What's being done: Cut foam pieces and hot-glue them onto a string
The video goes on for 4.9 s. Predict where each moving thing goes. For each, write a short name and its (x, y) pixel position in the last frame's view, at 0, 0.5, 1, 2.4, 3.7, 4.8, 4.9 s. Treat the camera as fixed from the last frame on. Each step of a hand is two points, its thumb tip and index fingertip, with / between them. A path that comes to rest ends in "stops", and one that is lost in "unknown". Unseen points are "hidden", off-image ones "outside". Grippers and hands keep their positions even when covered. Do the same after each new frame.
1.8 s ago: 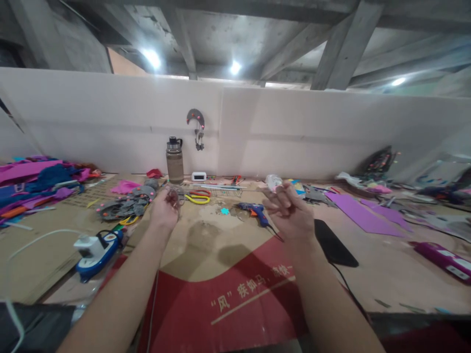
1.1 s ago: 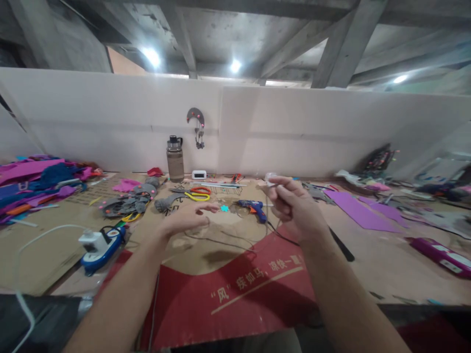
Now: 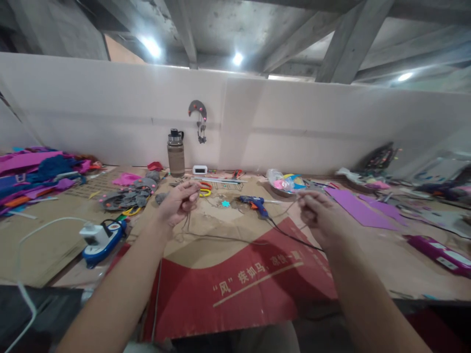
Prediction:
gray string: (235, 239) (223, 230) (238, 236) (222, 243) (222, 241) (211, 238) (211, 238)
left hand: (197, 187)/(199, 186) (220, 208)/(220, 209) (216, 238)/(228, 224) (221, 207)/(217, 213) (224, 209)/(227, 207) (223, 208)/(219, 214) (222, 210)/(220, 215)
right hand: (305, 198)/(302, 196) (216, 216)/(213, 200) (248, 193)/(244, 197) (231, 215)/(230, 219) (231, 226)/(226, 225) (228, 221)/(225, 222) (227, 220)/(224, 223)

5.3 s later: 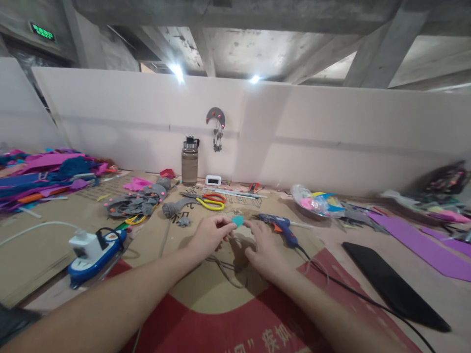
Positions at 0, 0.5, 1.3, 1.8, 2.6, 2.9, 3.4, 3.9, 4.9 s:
teal foam flower: (238, 221) (242, 228) (242, 231) (243, 231) (238, 244) (236, 246) (237, 247) (237, 246) (241, 243)
gray foam crescent: (180, 204) (180, 204) (180, 204) (180, 204) (188, 199) (188, 200) (192, 195) (196, 182) (239, 214)
left hand: (236, 224)/(233, 233) (241, 232)/(238, 240) (242, 232)/(239, 233) (242, 230)/(240, 231) (188, 199)/(184, 193) (184, 208)/(181, 205) (190, 203)/(186, 200) (194, 184)/(192, 184) (235, 218)/(235, 216)
right hand: (251, 249)/(240, 223) (248, 231)/(244, 234) (248, 230)/(245, 233) (247, 230)/(245, 229) (243, 242)/(238, 244) (243, 243)/(237, 245) (243, 244)/(237, 244) (243, 244)/(237, 244) (251, 224)/(248, 228)

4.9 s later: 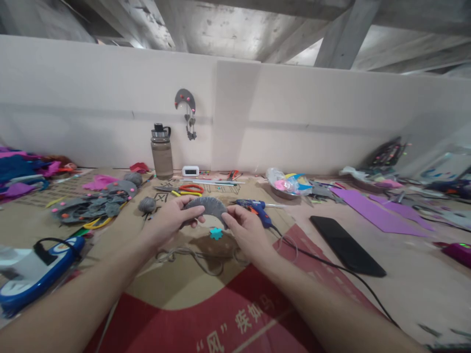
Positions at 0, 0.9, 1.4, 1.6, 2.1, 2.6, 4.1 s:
gray foam crescent: (210, 205) (213, 214) (214, 213) (215, 214) (211, 215) (203, 208) (161, 185)
scissors with yellow and red handles: (183, 192) (183, 192) (183, 192) (183, 192) (183, 192) (183, 192) (225, 191)
left hand: (206, 209)/(207, 208) (207, 206)/(213, 216) (207, 208)/(215, 218) (210, 217)/(215, 219) (213, 222)/(212, 223) (204, 211)/(203, 213) (174, 188)/(174, 189)
right hand: (223, 214)/(221, 217) (229, 210)/(226, 221) (227, 210)/(225, 219) (231, 208)/(227, 221) (222, 216)/(218, 220) (226, 212)/(222, 222) (221, 208)/(222, 182)

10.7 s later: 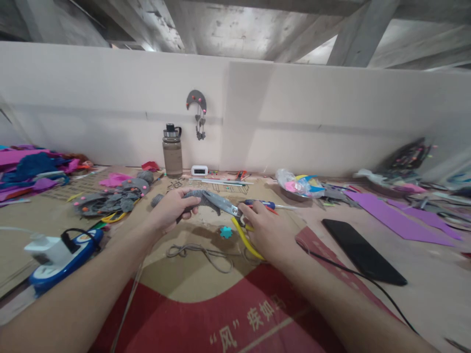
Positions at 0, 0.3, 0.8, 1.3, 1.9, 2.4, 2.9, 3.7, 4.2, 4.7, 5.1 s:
gray foam crescent: (204, 198) (204, 198) (205, 197) (207, 202) (208, 202) (208, 199) (204, 197) (198, 195) (185, 194) (188, 199) (186, 198)
scissors with yellow and red handles: (238, 216) (238, 216) (239, 214) (238, 216) (238, 217) (240, 213) (239, 215) (241, 210) (237, 214) (213, 194) (203, 195)
left hand: (203, 199)/(204, 198) (203, 200)/(203, 199) (202, 199)/(205, 196) (204, 201)/(205, 202) (203, 202)/(204, 201) (202, 196)/(201, 199) (199, 197)/(197, 198) (197, 200)/(198, 197) (183, 197)/(181, 188) (182, 196)/(181, 187) (189, 194)/(191, 188)
right hand: (252, 223)/(240, 208) (252, 224)/(240, 210) (249, 223)/(238, 205) (250, 221)/(239, 207) (249, 222)/(238, 211) (250, 223)/(239, 206) (247, 221)/(238, 208) (244, 219)/(239, 206) (241, 225)/(236, 208) (217, 200)/(214, 195) (204, 198)/(203, 192)

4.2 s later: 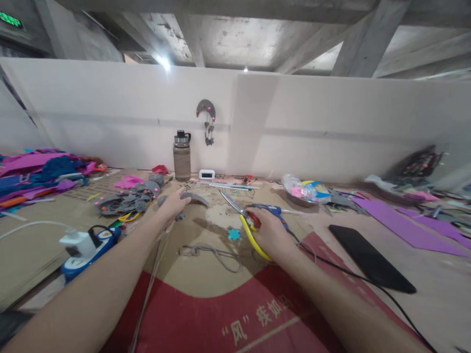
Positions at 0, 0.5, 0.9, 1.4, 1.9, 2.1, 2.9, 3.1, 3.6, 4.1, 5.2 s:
gray string: (216, 253) (216, 253) (216, 253) (216, 253) (216, 253) (216, 253) (227, 254) stops
teal foam flower: (234, 234) (234, 234) (234, 234) (234, 234) (236, 232) (236, 233) (239, 222) (232, 233) stops
scissors with yellow and red handles: (245, 217) (221, 197) (212, 198) stops
left hand: (193, 199)/(191, 190) (193, 199)/(192, 190) (200, 197)/(202, 191) (229, 225)/(227, 229) (232, 236)/(234, 240) (234, 233)/(232, 235) (232, 226)/(232, 225) (233, 225)/(229, 216) (234, 217)/(234, 216) (234, 213)/(232, 218) (227, 206)/(228, 210)
right hand: (249, 227)/(244, 211) (226, 203)/(222, 198) (213, 201)/(212, 195) (241, 216)/(238, 216) (240, 222)/(234, 223) (240, 224)/(236, 226) (242, 215)/(241, 217) (241, 214)/(240, 217) (237, 214)/(237, 217) (230, 216)/(231, 221) (234, 214)/(233, 218)

